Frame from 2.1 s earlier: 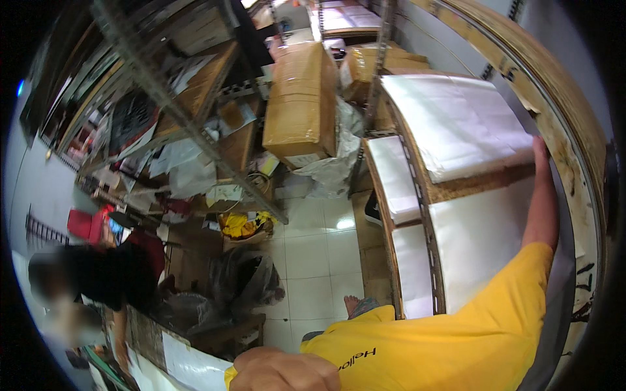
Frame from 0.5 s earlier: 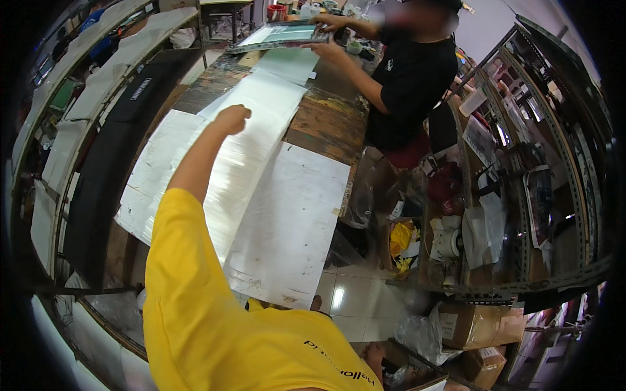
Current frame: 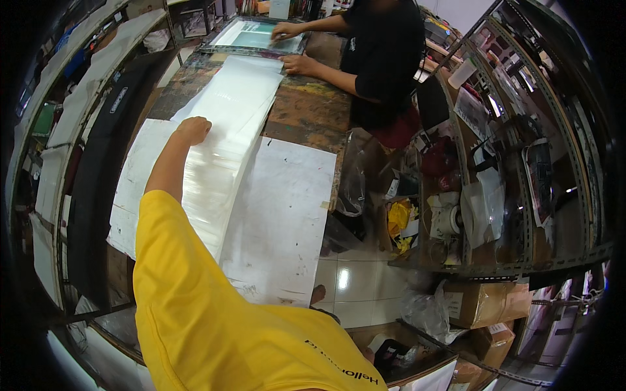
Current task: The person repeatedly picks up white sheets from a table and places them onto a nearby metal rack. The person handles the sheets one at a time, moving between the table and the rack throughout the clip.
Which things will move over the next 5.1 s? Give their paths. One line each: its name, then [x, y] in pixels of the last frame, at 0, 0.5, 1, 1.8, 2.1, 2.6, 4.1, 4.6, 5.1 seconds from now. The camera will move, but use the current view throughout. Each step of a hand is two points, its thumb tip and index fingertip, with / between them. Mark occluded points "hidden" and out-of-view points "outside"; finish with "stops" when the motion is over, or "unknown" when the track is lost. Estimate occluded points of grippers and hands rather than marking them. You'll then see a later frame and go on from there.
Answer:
white sheet: [233, 93] [238, 90] [327, 205] [375, 315] [375, 318] [372, 315] outside outside outside
white sheet: [246, 52] [246, 52] [246, 52] [246, 52] [246, 52] [246, 52] [420, 255] [423, 308] [427, 318]
left hand: [203, 132]/[205, 131] [218, 121]/[216, 122] [373, 237]/[367, 233] [255, 208]/[253, 204] [227, 175]/[223, 170] [215, 147]/[208, 134] [382, 218]/[385, 195] [378, 254]/[383, 247] [394, 314]/[388, 307]
right hand: [360, 349]/[361, 348] [372, 334]/[370, 333] [352, 285]/[352, 273] [382, 326]/[383, 322] [385, 322]/[386, 319] [384, 327]/[384, 323] outside outside [432, 346]/[444, 329]

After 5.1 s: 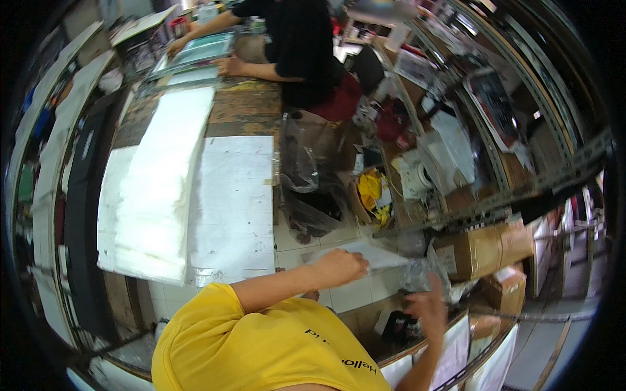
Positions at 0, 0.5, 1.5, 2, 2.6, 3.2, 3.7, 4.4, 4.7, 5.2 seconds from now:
white sheet: [367, 257] [324, 274] [345, 291] [352, 298] [420, 312] [442, 378] [419, 379] [451, 350] [451, 350] hidden
white sheet: hidden [159, 80] [159, 80] [250, 134] [391, 289] [375, 300] [371, 299] [368, 303] [372, 305] [450, 326]
left hand: [363, 274]/[356, 268] [301, 265]/[298, 258] [163, 139]/[154, 123] [238, 193]/[239, 188] [333, 259]/[335, 256] [322, 292]/[324, 287] [325, 292]/[328, 288] [331, 298]/[331, 294] [337, 308]/[342, 299] [272, 295]/[268, 288]
right hand: [419, 302]/[429, 281] [359, 273]/[357, 274] [364, 291]/[362, 293] [358, 301]/[355, 306] [429, 318]/[433, 320] outside outside [361, 295]/[364, 289] [353, 292]/[350, 289] [443, 363]/[443, 364]

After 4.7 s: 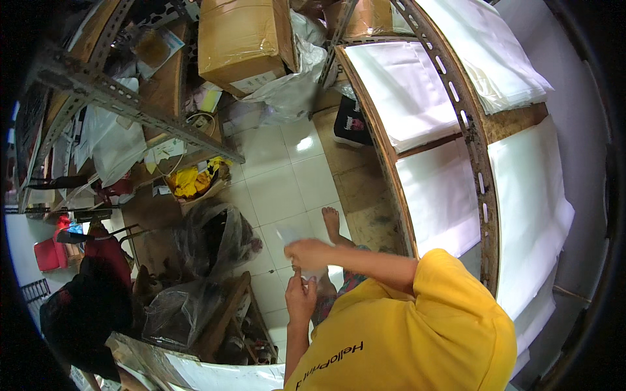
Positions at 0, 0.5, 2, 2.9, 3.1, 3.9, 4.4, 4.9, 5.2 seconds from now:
white sheet: [303, 254] [359, 82] [411, 94] stops
left hand: [312, 280]/[301, 270] [313, 311]/[307, 310] [267, 347]/[280, 322] unknown
right hand: [291, 259]/[288, 257] [424, 96]/[425, 93] [332, 206]/[332, 204] [336, 252]/[339, 251] [356, 282]/[357, 275] [377, 284]/[379, 281] [357, 296]/[359, 291] [371, 292]/[374, 284] [376, 289]/[378, 281]

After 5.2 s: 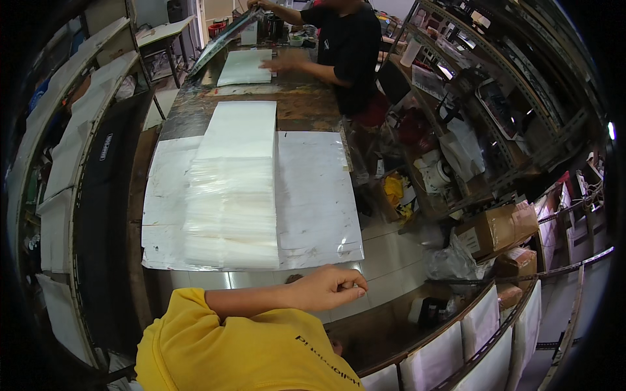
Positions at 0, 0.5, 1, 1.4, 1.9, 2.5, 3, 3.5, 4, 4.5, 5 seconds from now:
white sheet: [246, 67] [246, 67] [246, 67] [235, 112] [241, 123] [353, 123] [435, 264] [442, 338] [411, 389] [411, 384] [439, 356]
left hand: [362, 293]/[363, 291] [329, 216]/[332, 213] [240, 136]/[239, 128] [217, 141]/[219, 133] [216, 130]/[216, 127] [357, 150]/[354, 149] [433, 280]/[433, 278] [337, 316]/[338, 313] [321, 314]/[322, 311] [322, 314]/[325, 311] [367, 289]/[367, 283]
right hand: [328, 340]/[330, 342] [340, 325]/[337, 332] [344, 312]/[343, 314] [348, 320]/[346, 325] [340, 314]/[342, 317] [377, 252]/[377, 252] [404, 301]/[409, 303] [449, 381]/[450, 381] outside outside [429, 338]/[432, 336]

